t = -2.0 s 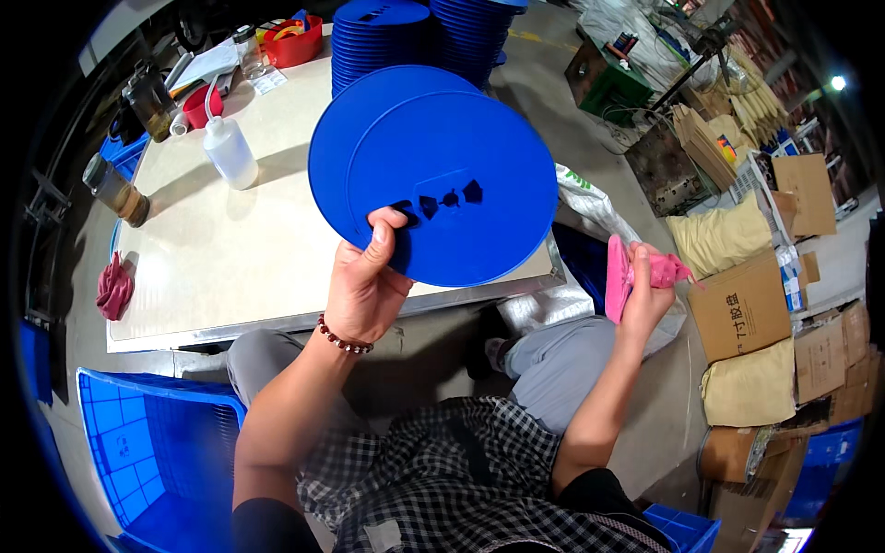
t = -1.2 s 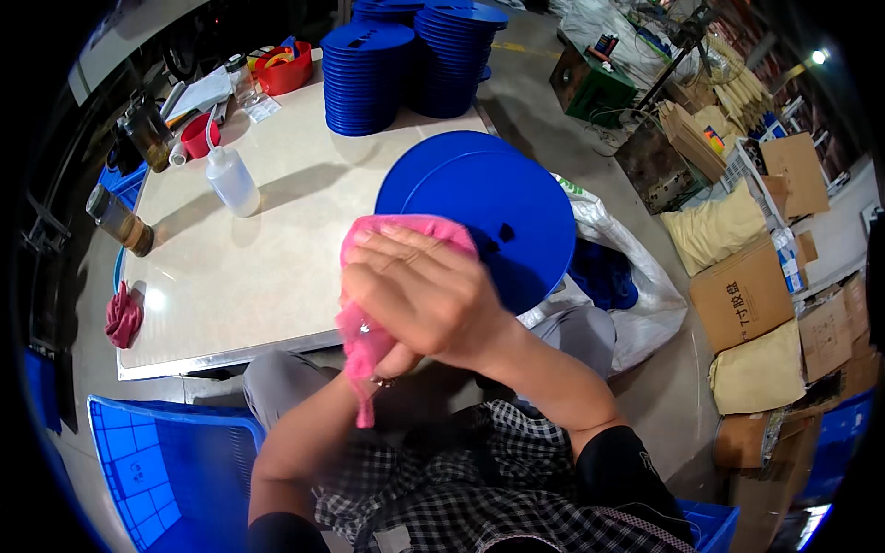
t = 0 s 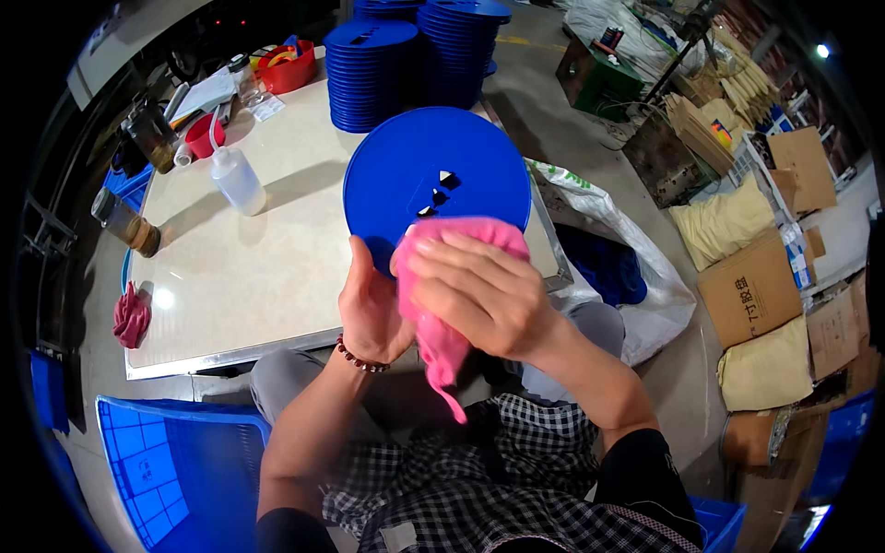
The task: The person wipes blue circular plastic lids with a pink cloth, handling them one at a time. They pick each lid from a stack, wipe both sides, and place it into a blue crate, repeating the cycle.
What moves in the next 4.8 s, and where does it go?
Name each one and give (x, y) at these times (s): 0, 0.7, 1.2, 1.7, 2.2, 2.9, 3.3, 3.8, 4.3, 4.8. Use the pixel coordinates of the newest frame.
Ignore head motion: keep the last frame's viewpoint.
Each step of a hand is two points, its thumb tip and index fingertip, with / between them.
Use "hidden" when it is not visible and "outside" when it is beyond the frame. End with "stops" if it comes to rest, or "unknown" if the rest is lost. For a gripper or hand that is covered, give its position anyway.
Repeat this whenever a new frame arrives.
pink cloth wiping pad: (449, 276) (452, 323) (584, 318) (551, 332) (583, 295) (372, 252) (455, 267) (478, 281) (517, 307) (518, 301)
blue plastic lid: (437, 196) (435, 193) (451, 203) (544, 213) hidden hidden hidden hidden hidden hidden
blue plastic lid: hidden hidden hidden (431, 186) (428, 177) (476, 215) (455, 198) (454, 195) (446, 221) (460, 233)
left hand: (359, 240)/(417, 241) (355, 237)/(411, 239) (353, 242)/(397, 281) (389, 241)/(414, 224) (399, 239)/(402, 196) (448, 290)/(448, 244) (392, 243)/(439, 221) (393, 239)/(420, 212) (352, 223)/(415, 213) (379, 230)/(431, 227)
right hand: (439, 291)/(432, 278) (430, 345)/(428, 329) (576, 305)/(561, 274) (574, 299)/(554, 281) (616, 264)/(592, 247) (367, 260)/(357, 235) (450, 289)/(449, 268) (473, 307)/(472, 294) (516, 287)/(491, 257) (517, 269)/(505, 254)

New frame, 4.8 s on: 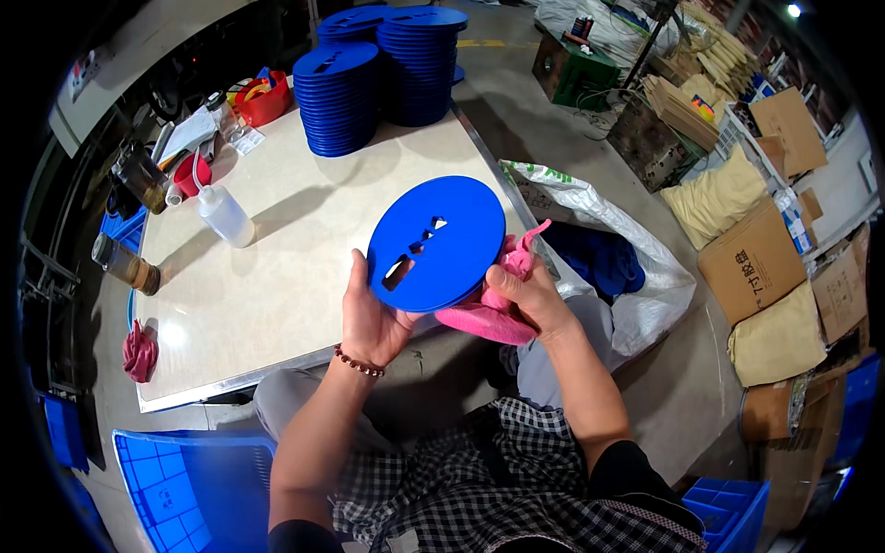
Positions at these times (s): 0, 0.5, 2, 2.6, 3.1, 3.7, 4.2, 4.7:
pink cloth wiping pad: (495, 304) (549, 300) (464, 226) (463, 223) (474, 236) (494, 238) (542, 218) (384, 236)
blue plastic lid: (436, 243) (598, 229) hidden hidden hidden hidden hidden hidden
blue plastic lid: (335, 59) (335, 59) (288, 83) (272, 138) (382, 251) (371, 256) (385, 256) (417, 261)
bunch of blue plastic lids: (337, 83) (337, 83) (305, 97) (300, 139) (386, 257) (375, 266) (378, 255) (415, 262)
left hand: (357, 250)/(408, 241) (371, 250)/(389, 247) (282, 105)/(272, 119) (260, 148)/(267, 144) (349, 271)/(351, 265) (341, 285)/(329, 262) (348, 282)/(323, 264) (381, 295)/(354, 273)
right hand: (489, 272)/(479, 259) (572, 260)/(558, 261) (477, 182)/(465, 191) (475, 180)/(467, 186) (464, 217)/(484, 197) (487, 234)/(500, 220) (546, 195)/(541, 181) (380, 242)/(379, 223)

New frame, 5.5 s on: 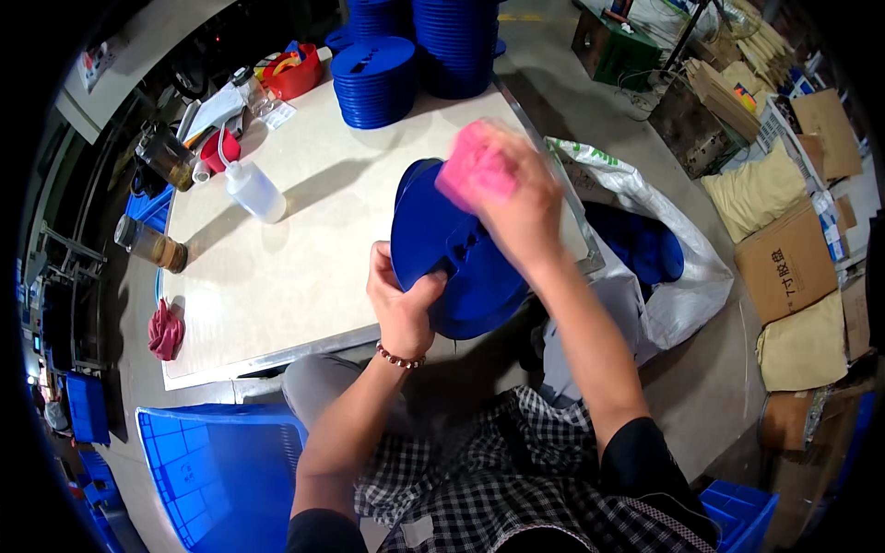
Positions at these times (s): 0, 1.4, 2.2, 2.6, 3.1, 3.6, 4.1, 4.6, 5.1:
pink cloth wiping pad: (477, 169) (527, 263) (516, 272) (469, 348) (451, 348) (390, 397) (468, 295) (518, 259) (587, 159)
blue plastic lid: (463, 249) (430, 218) (431, 232) (398, 263) (381, 338) (386, 318) (340, 345) (368, 361) (365, 363)
bunch of blue plastic lids: (459, 249) (428, 231) (436, 254) (447, 237) (440, 197) (396, 195) (386, 184) (399, 191) (419, 196)
left hand: (434, 268)/(406, 252) (395, 243)/(371, 223) (394, 257)/(373, 243) (410, 258)/(406, 243) (426, 292)/(406, 246) (422, 281)/(412, 241) (364, 246)/(383, 213) (404, 254)/(433, 220) (411, 260)/(443, 224)
right hand: (459, 192)/(469, 171) (521, 252)/(517, 238) (511, 265)/(509, 252) (468, 358)/(454, 327) (450, 369)/(450, 329) (388, 398)/(382, 391) (451, 302)/(465, 285) (503, 251)/(528, 238) (563, 148)/(599, 132)

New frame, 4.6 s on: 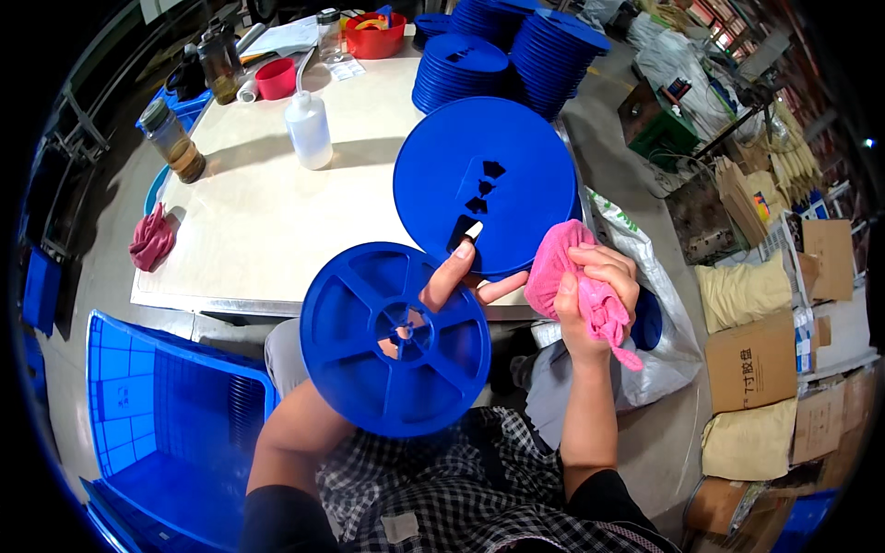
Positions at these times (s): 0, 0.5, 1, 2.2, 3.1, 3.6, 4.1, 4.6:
pink cloth wiping pad: (574, 283) (659, 222) (605, 279) (584, 312) (634, 289) (627, 238) (579, 223) (517, 305)
blue plastic lid: (396, 337) (391, 339) (402, 337) (438, 346) (408, 334) (438, 359) (467, 390) (427, 352)
bunch of blue plastic lids: (485, 187) (498, 199) (491, 189) (526, 238) (505, 203) (529, 242) (528, 265) (511, 212)
left hand: (474, 245)/(501, 225) (477, 253)/(503, 231) (472, 261)/(489, 243) (501, 273)/(500, 265) (463, 245)/(463, 232) (509, 275)/(508, 256) (510, 310)/(496, 297) (498, 258)/(499, 268)
right hand: (560, 272)/(592, 268) (642, 207)/(677, 206) (609, 256)/(592, 212) (586, 277)/(588, 282) (662, 285)/(655, 273) (625, 239)/(644, 218) (566, 229)/(583, 210) (512, 320)/(514, 305)

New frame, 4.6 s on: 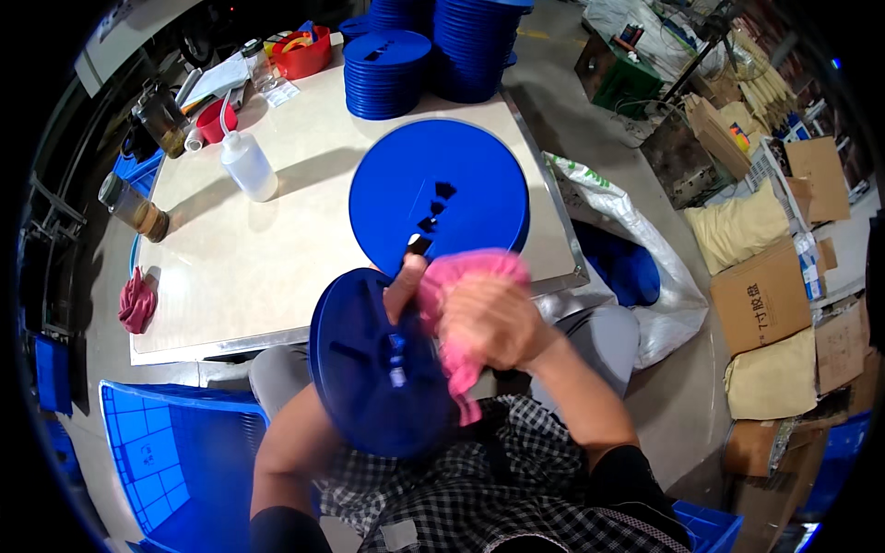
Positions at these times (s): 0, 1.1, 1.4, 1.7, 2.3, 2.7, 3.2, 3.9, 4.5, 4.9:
pink cloth wiping pad: (467, 297) (567, 272) (549, 289) (549, 384) (391, 294) (472, 297) (459, 355) (464, 360) (558, 184) (538, 208)
bunch of blue plastic lids: (440, 202) (421, 189) (428, 197) (408, 189) (427, 201) (420, 180) (446, 188) (417, 175) (510, 272) (482, 252)
left hand: (434, 254)/(442, 263) (414, 252)/(416, 231) (416, 251)/(422, 230) (399, 234)/(413, 236) (423, 252)/(421, 234) (436, 287)/(428, 267) (471, 308)/(466, 287) (420, 262)/(426, 247) (486, 332)/(491, 315) (466, 314)/(465, 301)
right hand: (466, 314)/(463, 298) (583, 253)/(539, 193) (547, 286)/(518, 208) (560, 375)/(525, 341) (382, 303)/(389, 271) (445, 335)/(458, 321) (458, 382)/(484, 366) (456, 384)/(477, 363) (534, 188)/(553, 165) (509, 229)/(530, 202)

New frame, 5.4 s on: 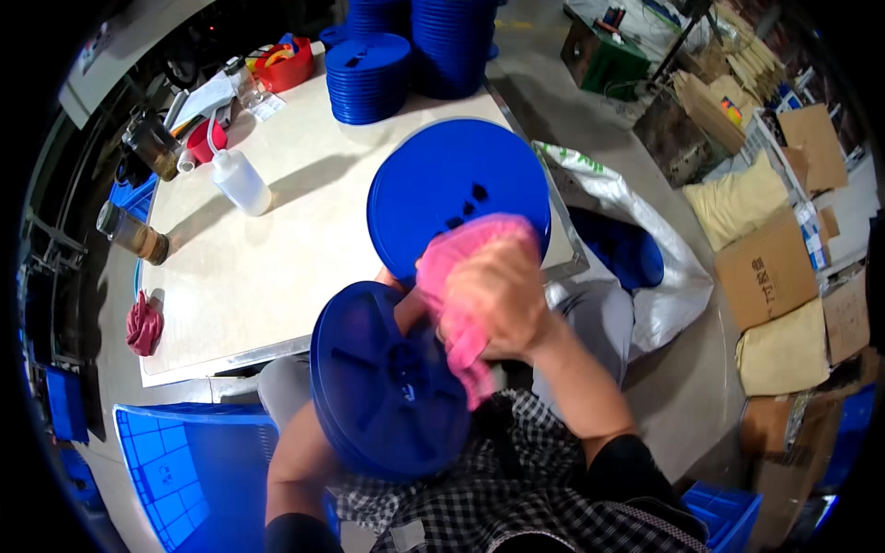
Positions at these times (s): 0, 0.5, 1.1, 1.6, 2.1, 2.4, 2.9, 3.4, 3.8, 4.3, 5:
pink cloth wiping pad: (467, 276) (511, 262) (575, 272) (566, 274) (582, 242) (599, 210) (564, 194) (537, 195) (513, 220) (573, 240) (539, 336)
bunch of blue plastic lids: (459, 205) (481, 241) (462, 212) (432, 202) (416, 189) (437, 194) (475, 223) (448, 216) (457, 222) (423, 190) (373, 172)
left hand: (436, 287)/(435, 275) (452, 302)/(454, 281) (431, 268)/(429, 259) (406, 253)/(413, 236) (383, 247)/(399, 226) (397, 255)/(407, 236) (449, 279)/(456, 263) (424, 270)/(429, 262) (435, 273)/(442, 254) (384, 251)/(387, 225) (380, 257)/(389, 217)
right hand: (469, 295)/(472, 267) (505, 294)/(501, 258) (560, 232)/(557, 220) (571, 223)/(571, 232) (621, 210)/(611, 203) (628, 207)/(628, 178) (560, 192)/(580, 164) (525, 217)/(536, 191) (506, 235)/(522, 210) (608, 210)/(587, 194) (542, 337)/(518, 302)

